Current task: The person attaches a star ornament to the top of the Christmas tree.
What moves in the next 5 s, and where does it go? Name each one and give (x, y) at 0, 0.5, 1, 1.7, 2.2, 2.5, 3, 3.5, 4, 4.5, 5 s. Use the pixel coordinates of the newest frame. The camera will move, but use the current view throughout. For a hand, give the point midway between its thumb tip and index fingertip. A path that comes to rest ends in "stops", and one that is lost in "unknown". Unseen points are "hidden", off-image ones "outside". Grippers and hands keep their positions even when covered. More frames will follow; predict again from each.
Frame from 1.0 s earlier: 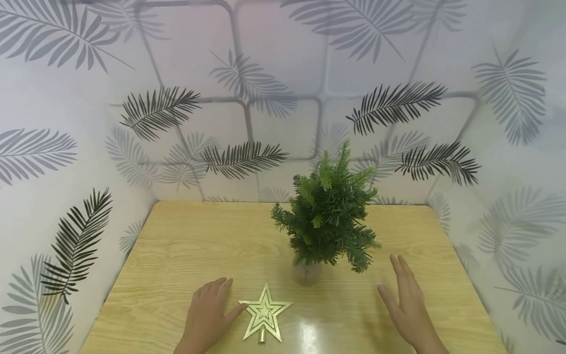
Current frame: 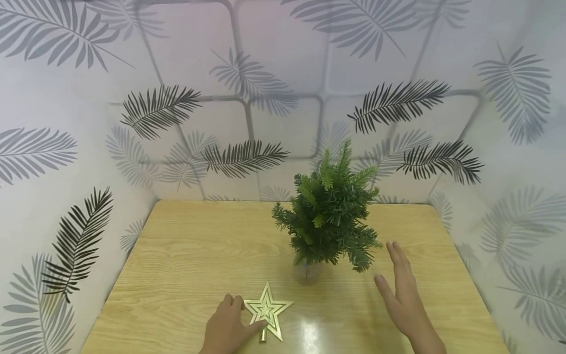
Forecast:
gold star tree topper: (266, 311) (267, 311) (265, 310) (264, 311) (262, 304) (261, 298) (263, 293) (259, 296) (258, 293) (255, 283) (256, 273)
left hand: (260, 306) (263, 310) (265, 310) (262, 313) (264, 309) (264, 303) (265, 300) (262, 302) (260, 300) (258, 291) (260, 283)

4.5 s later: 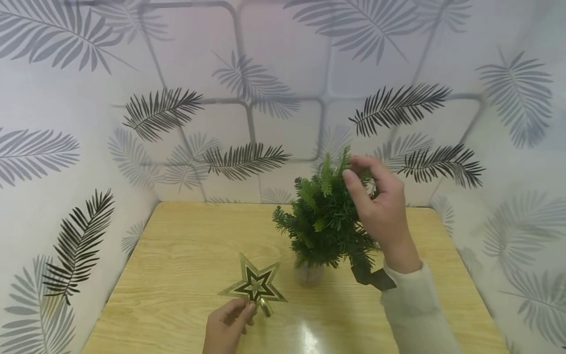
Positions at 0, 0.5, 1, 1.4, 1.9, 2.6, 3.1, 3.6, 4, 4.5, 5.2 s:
gold star tree topper: (256, 285) (257, 275) (255, 261) (251, 246) (261, 218) (278, 170) (305, 129) (331, 102) (348, 95) (356, 112) (356, 120)
left hand: (259, 293) (261, 286) (258, 276) (258, 263) (265, 240) (278, 200) (302, 167) (320, 144) (331, 136) (334, 140) (335, 144)
right hand: (343, 168) (333, 169) (336, 177) (338, 180) (339, 180) (341, 181) (344, 182) (342, 181) (341, 181) (337, 180) (335, 181)

